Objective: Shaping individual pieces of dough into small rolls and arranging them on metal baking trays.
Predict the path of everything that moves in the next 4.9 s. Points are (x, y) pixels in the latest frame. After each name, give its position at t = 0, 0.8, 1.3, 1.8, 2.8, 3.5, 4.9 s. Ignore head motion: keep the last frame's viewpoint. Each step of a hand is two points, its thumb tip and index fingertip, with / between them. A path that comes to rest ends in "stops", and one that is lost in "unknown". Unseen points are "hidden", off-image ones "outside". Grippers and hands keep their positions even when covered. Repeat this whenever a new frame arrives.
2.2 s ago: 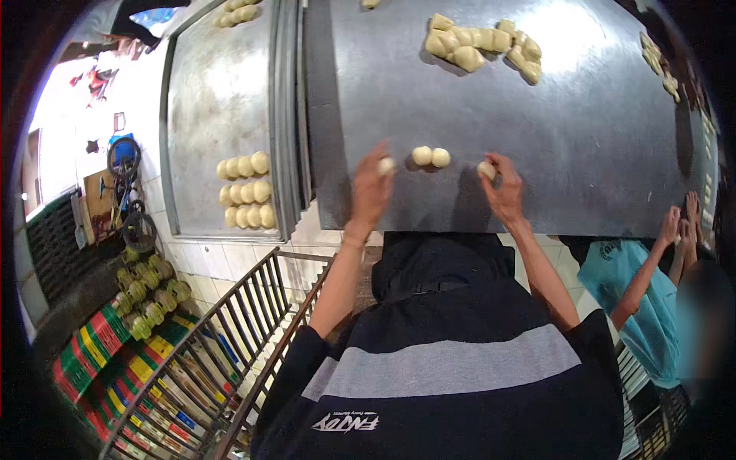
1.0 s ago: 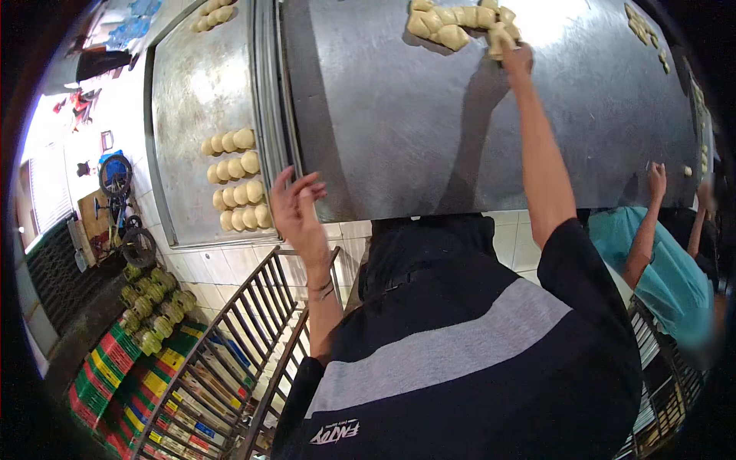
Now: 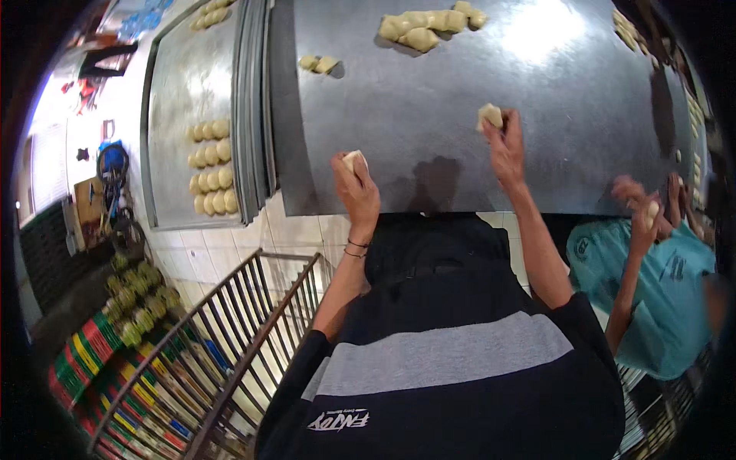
small dough piece: (308, 63) (308, 63) (308, 63) (305, 70) (332, 135) (354, 144) (159, 210)
small dough piece: (353, 161) (337, 104) (360, 141) (358, 139) (358, 139) (362, 140) (163, 207)
small dough piece: (490, 116) (444, 81) (390, 137) (375, 135) (375, 135) (374, 138) (169, 204)
small dough piece: (327, 64) (327, 64) (327, 64) (340, 77) (453, 101) (386, 138) (175, 200)
left hand: (366, 167)/(364, 163) (354, 114)/(348, 106) (361, 155)/(353, 123) (310, 80)/(309, 72) (333, 135)/(321, 123) (361, 147)/(356, 126) (277, 153)/(282, 134)
right hand: (475, 129)/(483, 128) (435, 91)/(442, 81) (400, 142)/(396, 117) (346, 82)/(343, 64) (446, 106)/(453, 96) (373, 142)/(363, 127) (423, 39)/(444, 35)

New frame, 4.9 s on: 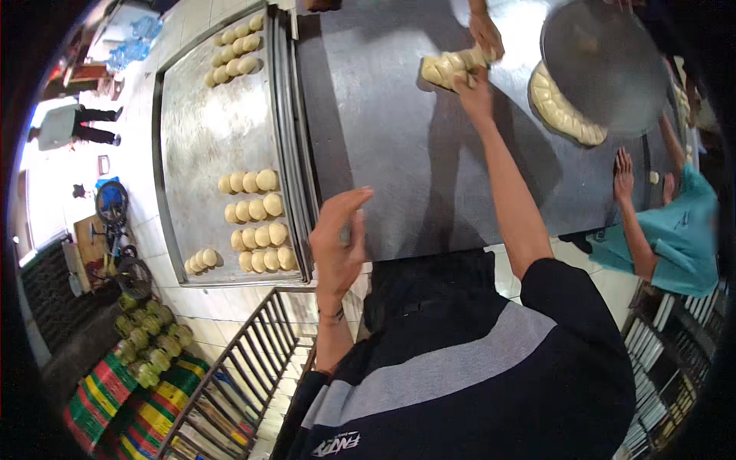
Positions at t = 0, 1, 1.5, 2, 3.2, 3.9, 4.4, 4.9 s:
small dough piece: hidden (398, 176) (414, 153) (417, 157) (417, 157) (381, 249) (367, 231) (377, 227)
small dough piece: hidden hidden (418, 168) (354, 189) (421, 196) (184, 233) stops
small dough piece: hidden (503, 193) (466, 196) (480, 166) (190, 227) stops
small dough piece: hidden hidden hidden hidden hidden (485, 173) (498, 191) (496, 184)
left hand: (349, 213)/(355, 194) (395, 167)/(398, 158) (429, 155)/(427, 151) (389, 191)/(376, 186) (424, 192)/(418, 159) (383, 236)/(372, 234) (378, 206)/(371, 199) (390, 225)/(380, 213)
right hand: (459, 78)/(475, 72) (498, 177)/(503, 178) (468, 198)/(471, 189) (470, 175)/(474, 166) (453, 171)/(445, 150) (481, 179)/(486, 172) (485, 179)/(486, 171) (489, 191)/(487, 177)

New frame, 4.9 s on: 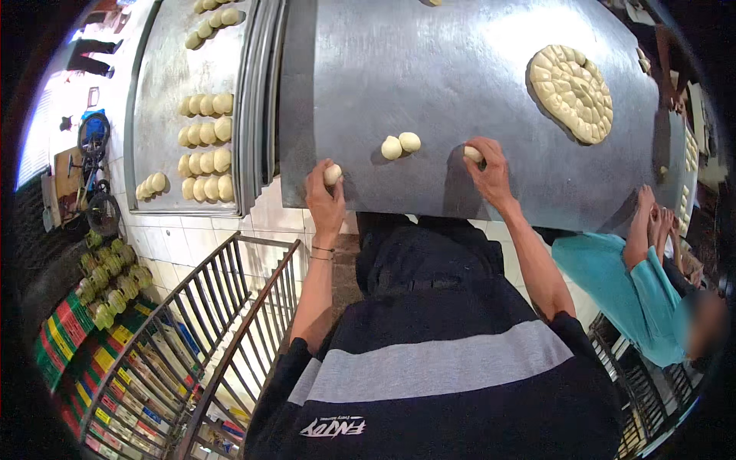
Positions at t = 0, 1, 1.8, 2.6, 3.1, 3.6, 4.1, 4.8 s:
small dough piece: (332, 174) (134, 161) stops
small dough piece: (473, 154) (155, 146) stops
small dough piece: hidden outside (338, 37) (346, 150) (356, 162) (403, 140) stops
small dough piece: hidden outside (338, 14) (460, 125) (463, 143) (423, 138) stops
small dough piece: hidden hidden hidden hidden hidden hidden (481, 161) (313, 152)
small dough piece: hidden hidden hidden hidden hidden hidden (500, 168) (534, 129)
left hand: (346, 174)/(337, 158) (142, 193)/(128, 176) (295, 111)/(295, 94) (365, 137)/(361, 128) (359, 164)/(356, 145) (377, 167)/(359, 125) (401, 176)/(402, 155) (321, 158)/(321, 149)
right hand: (463, 159)/(463, 143) (182, 143)/(170, 120) (336, 35)/(346, 24) (429, 123)/(432, 115) (452, 155)/(451, 137) (511, 115)/(528, 95) (483, 166)/(487, 169) (523, 130)/(518, 129)

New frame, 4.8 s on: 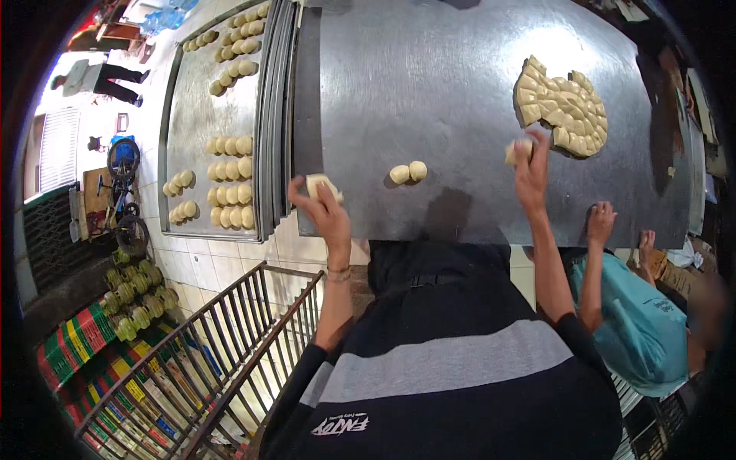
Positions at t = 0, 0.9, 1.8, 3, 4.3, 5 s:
small dough piece: (321, 187) (355, 155) hidden (383, 190) (393, 161) (443, 111)
small dough piece: (520, 151) (464, 145) (414, 217) (454, 190) (454, 163) (459, 126)
left hand: (327, 192)/(328, 185) (357, 155)/(355, 148) (409, 193)/(408, 161) (389, 196)/(383, 180) (399, 172)/(387, 146) (384, 205)/(363, 178)
right hand: (508, 153)/(505, 152) (459, 143)/(462, 131) (432, 225)/(417, 205) (442, 193)/(440, 167) (452, 171)/(454, 146) (429, 124)/(433, 100)

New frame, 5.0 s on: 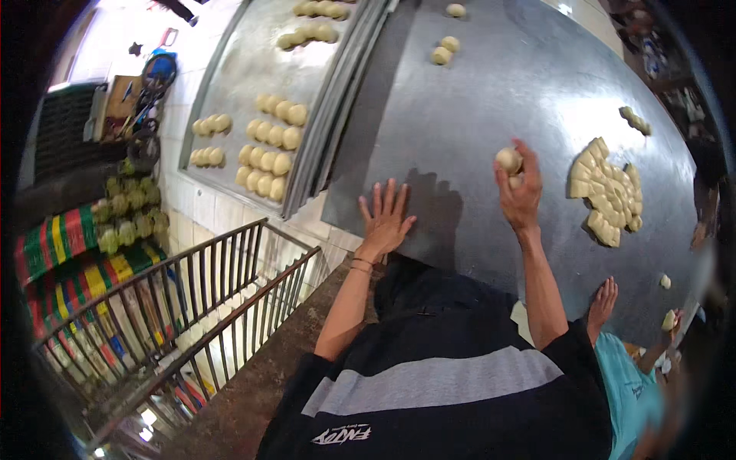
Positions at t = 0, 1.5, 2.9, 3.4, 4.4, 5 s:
small dough piece: hidden (434, 193) (425, 149) stops
small dough piece: hidden hidden (445, 184) (476, 194) (454, 157) (454, 157)
left hand: (413, 219)/(403, 187) (431, 190)/(433, 208) (442, 181)/(447, 168) (488, 192)/(473, 197) (460, 211)/(463, 185) (441, 188)/(430, 199)
right hand: (490, 166)/(502, 146) (445, 182)/(437, 206) (451, 186)/(455, 171) (495, 193)/(475, 201) (542, 220)/(546, 205) (446, 208)/(445, 203)

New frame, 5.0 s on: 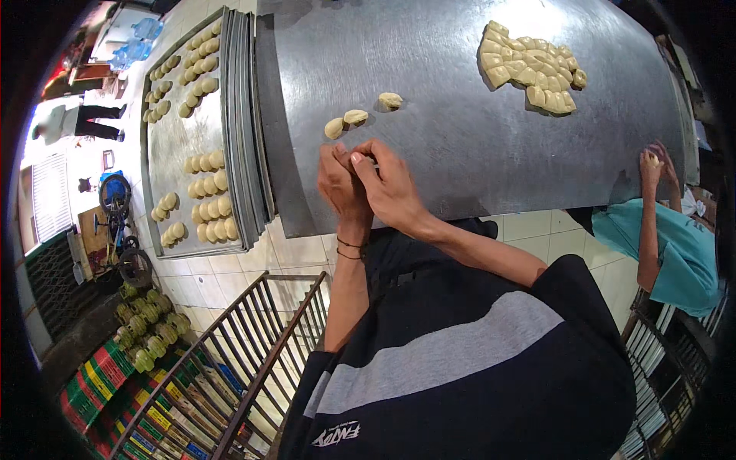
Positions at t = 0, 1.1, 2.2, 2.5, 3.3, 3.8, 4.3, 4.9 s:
small dough piece: (333, 128) (324, 150) (290, 147) (334, 160) (322, 142) stops
small dough piece: (355, 116) (415, 115) (458, 78) (432, 128) (338, 140) stops
small dough piece: hidden hidden hidden hidden (503, 79) (396, 168) (352, 152) (394, 129)
left hand: (344, 145)/(345, 161) (334, 162)/(325, 149) (313, 143)/(304, 131) (342, 157)/(326, 137) (307, 200)/(280, 184) (385, 158)/(383, 137) (349, 129)/(360, 145) (366, 182)/(362, 165)
right hand: (357, 158)/(359, 157) (422, 131)/(420, 118) (440, 85)/(445, 79) (425, 130)/(423, 115) (500, 73)/(522, 83) (402, 166)/(398, 151) (357, 122)/(356, 149) (400, 137)/(399, 122)

